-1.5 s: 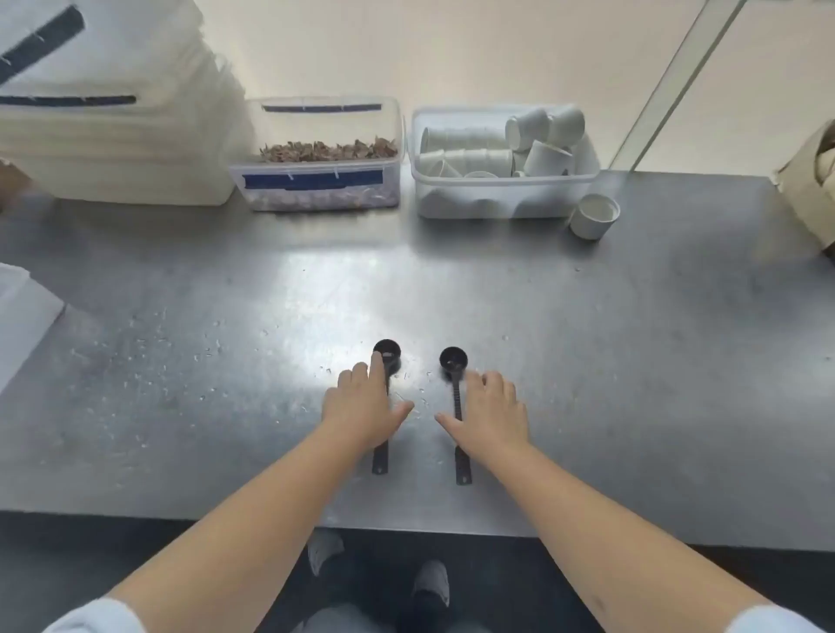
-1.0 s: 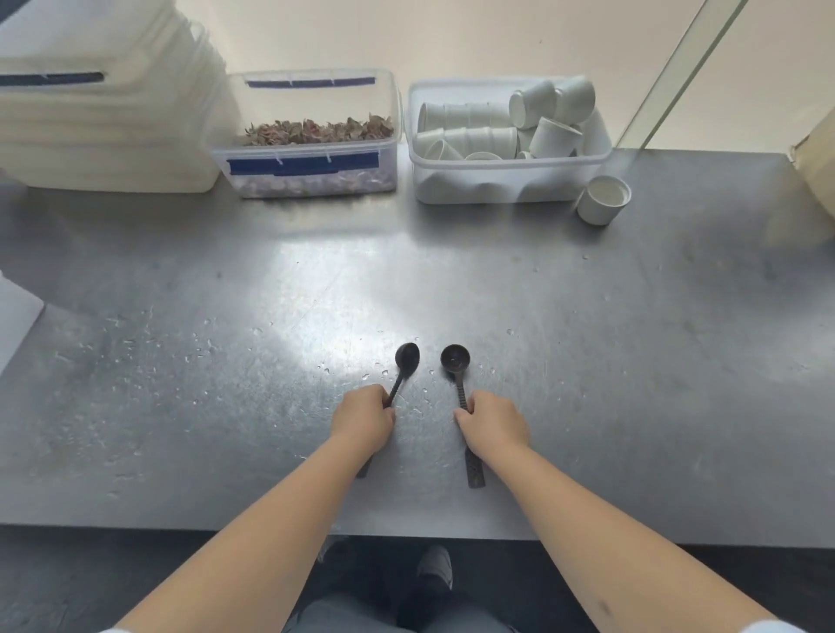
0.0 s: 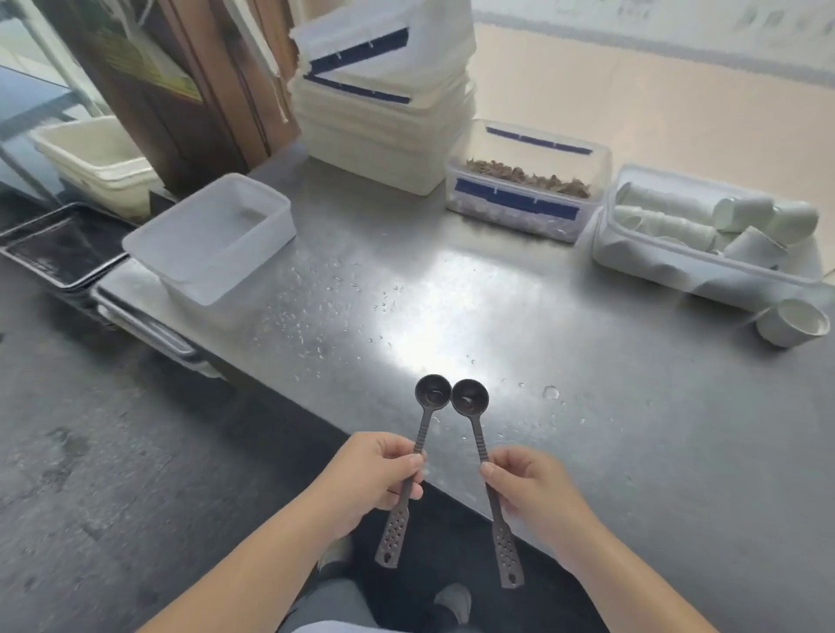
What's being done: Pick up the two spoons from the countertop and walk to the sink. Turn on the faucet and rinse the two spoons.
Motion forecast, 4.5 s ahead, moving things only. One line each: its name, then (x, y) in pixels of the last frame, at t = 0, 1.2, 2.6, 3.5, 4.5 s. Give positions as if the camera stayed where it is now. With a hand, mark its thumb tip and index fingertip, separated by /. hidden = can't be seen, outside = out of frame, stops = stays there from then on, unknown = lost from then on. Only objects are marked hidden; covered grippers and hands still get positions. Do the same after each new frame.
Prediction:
dark long-handled measuring spoon: (414, 467) outside hidden hidden outside
dark long-handled measuring spoon: (489, 480) outside hidden hidden outside
left hand: (423, 456)/(427, 468) outside unknown
right hand: (477, 461)/(478, 484) outside unknown

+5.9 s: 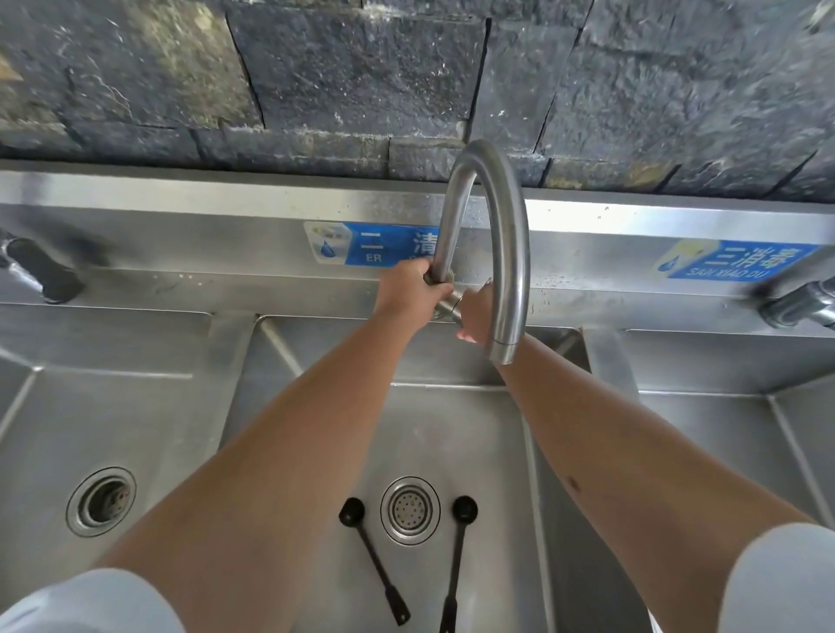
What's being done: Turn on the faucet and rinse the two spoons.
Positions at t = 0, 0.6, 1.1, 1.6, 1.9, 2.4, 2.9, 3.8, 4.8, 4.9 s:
dark long-handled measuring spoon: (457, 565) (457, 565) (457, 565) (468, 565) (466, 565) (479, 628) outside outside (499, 513) (471, 502)
left hand: (448, 286)/(448, 274) (446, 287)/(452, 273) (434, 360)/(414, 338) (457, 555)/(467, 559) (455, 568)/(463, 573) (457, 530)/(467, 526) (468, 526)/(481, 504) (475, 494)/(489, 446) (396, 444)/(364, 366) (370, 440)/(346, 366)

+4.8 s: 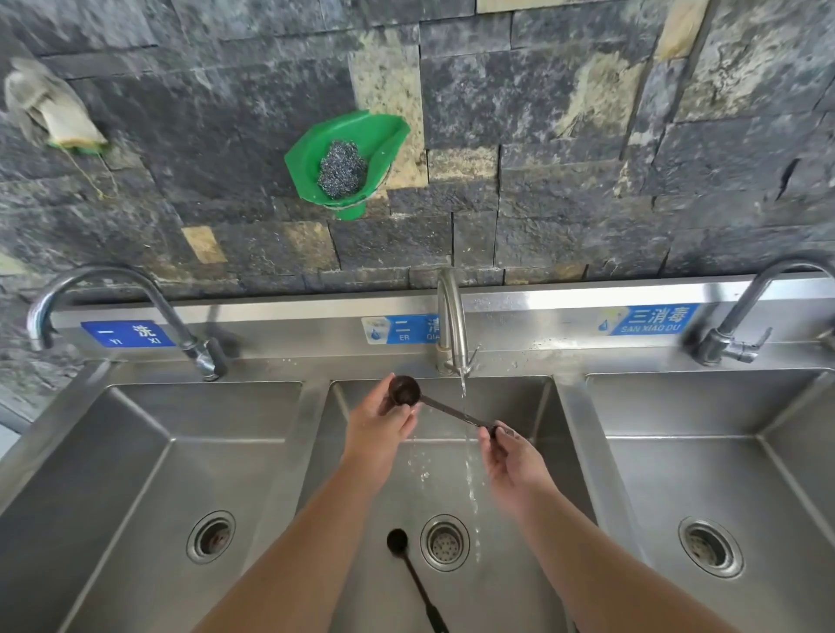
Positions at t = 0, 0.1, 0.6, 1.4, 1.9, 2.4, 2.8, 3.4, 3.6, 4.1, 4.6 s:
dark long-handled measuring spoon: (450, 411) (438, 406) (442, 410) (534, 441) (452, 403) (411, 408) (537, 416) (583, 475) (646, 502) (752, 547) (693, 596)
left hand: (413, 411)/(397, 377) (401, 408)/(388, 375) (393, 419)/(385, 384) (464, 411)/(465, 396) (393, 399)/(390, 377) (347, 419)/(344, 398) (460, 409)/(467, 388) (539, 450)/(545, 454) (631, 490)/(631, 491) (735, 551)/(747, 538) (684, 600)/(688, 592)
right hand: (493, 433)/(492, 427) (483, 426)/(479, 419) (497, 422)/(496, 423) (576, 470)/(585, 461) (503, 422)/(506, 412) (470, 412)/(472, 399) (597, 434)/(603, 423) (625, 524)/(613, 502) (693, 576)/(678, 549) (749, 569)/(744, 577) (691, 605)/(692, 618)

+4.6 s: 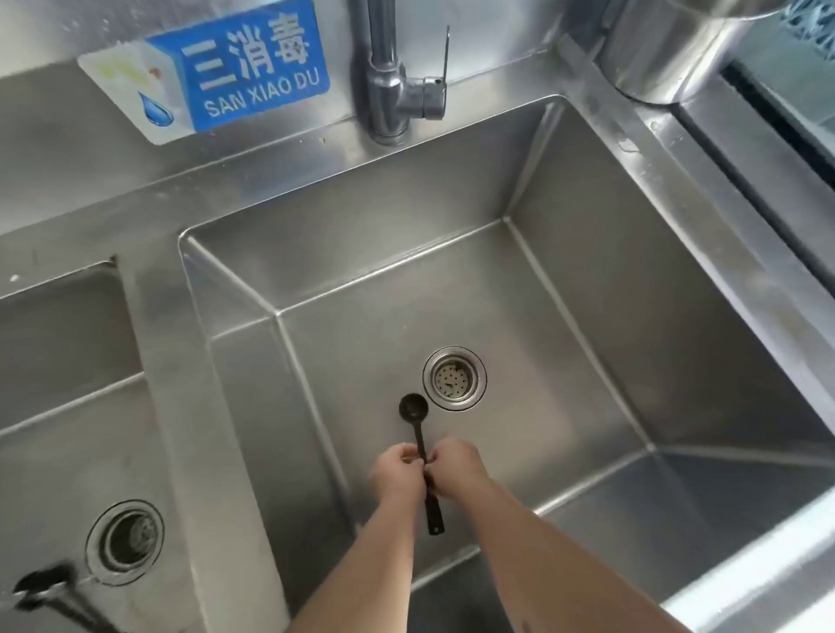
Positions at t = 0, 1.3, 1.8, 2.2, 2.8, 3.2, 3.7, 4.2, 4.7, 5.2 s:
dark long-handled measuring spoon: (85, 613) (85, 613) (70, 619) outside outside outside outside outside outside outside
dark long-handled measuring spoon: (424, 463) hidden hidden hidden (263, 598) stops
left hand: (418, 468)/(424, 454) outside (34, 615)/(49, 557) (29, 623)/(35, 566) outside outside outside outside outside outside
right hand: (426, 470)/(430, 480) outside outside/(86, 630) outside outside outside outside outside outside outside

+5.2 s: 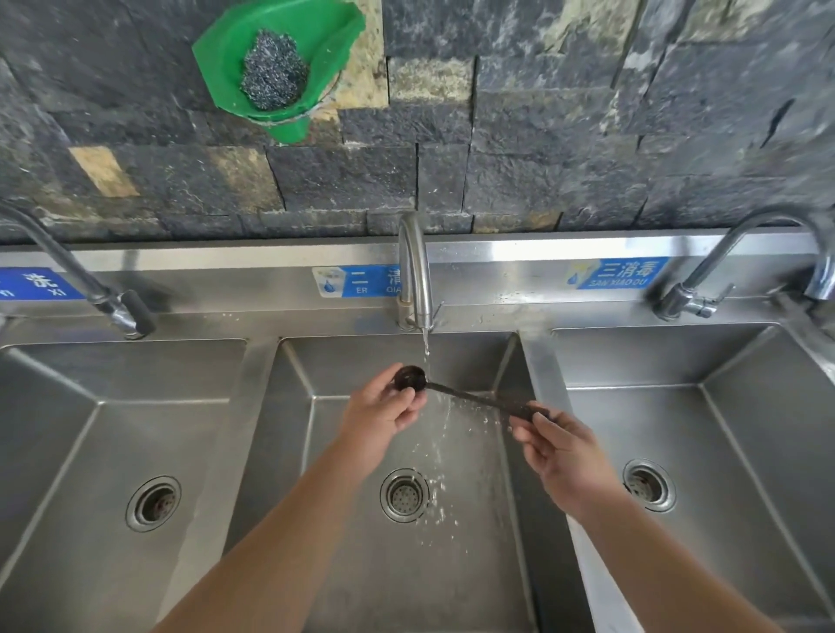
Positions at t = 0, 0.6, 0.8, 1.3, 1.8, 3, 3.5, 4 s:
dark long-handled measuring spoon: (472, 398) (485, 415) (495, 420) (457, 394) (354, 380) (514, 440) (585, 499) (687, 514)
left hand: (415, 395)/(408, 368) (416, 382)/(420, 379) (425, 393)/(427, 382) (386, 382)/(391, 362) (280, 393)/(282, 368) (489, 422)/(492, 422) (600, 489)/(604, 491) (696, 517)/(696, 509)
right hand: (531, 417)/(528, 407) (544, 441)/(536, 433) (555, 449)/(555, 429) (513, 419)/(517, 407) (416, 388)/(419, 374) (560, 496)/(551, 492) (642, 589)/(624, 532) (686, 529)/(690, 534)

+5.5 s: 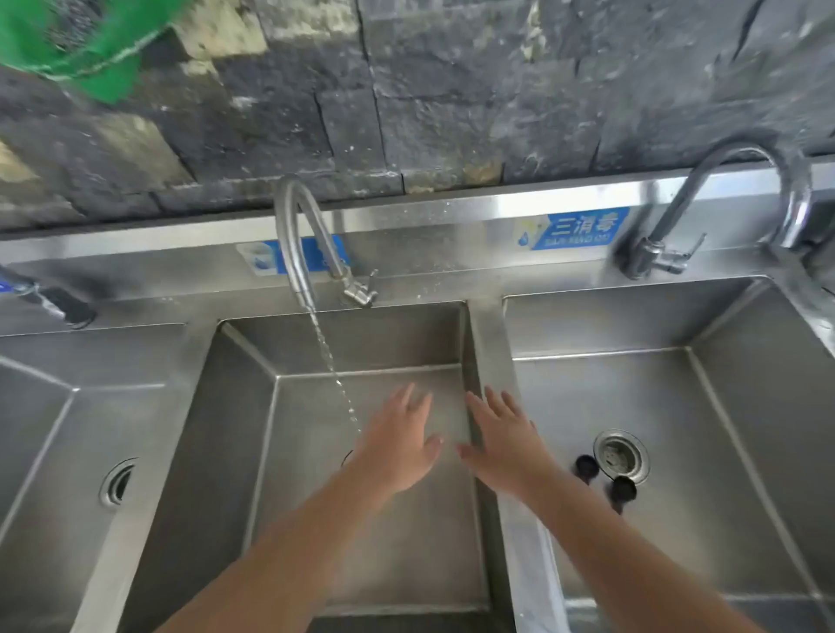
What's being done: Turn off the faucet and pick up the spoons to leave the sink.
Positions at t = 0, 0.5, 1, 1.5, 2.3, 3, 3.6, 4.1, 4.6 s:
dark long-handled measuring spoon: (618, 508) (618, 508) (618, 508) (618, 508) (618, 508) (618, 508) (618, 508) (621, 532) (624, 516)
dark long-handled measuring spoon: (584, 480) (584, 480) (584, 480) (584, 480) (584, 480) (584, 480) (584, 480) (594, 511) (612, 502)
left hand: (439, 430)/(425, 385) (319, 379)/(330, 336) (339, 318)/(350, 272) (336, 313)/(350, 265) (334, 394)/(352, 344) (368, 529)/(369, 458) (630, 520)/(614, 479) (594, 507)/(583, 500) (611, 493)/(622, 499)
right hand: (456, 439)/(469, 388) (326, 362)/(327, 356) (341, 308)/(359, 285) (343, 310)/(349, 288) (352, 364)/(348, 341) (365, 551)/(409, 468) (623, 527)/(636, 510) (624, 523)/(621, 521) (624, 497)/(627, 501)

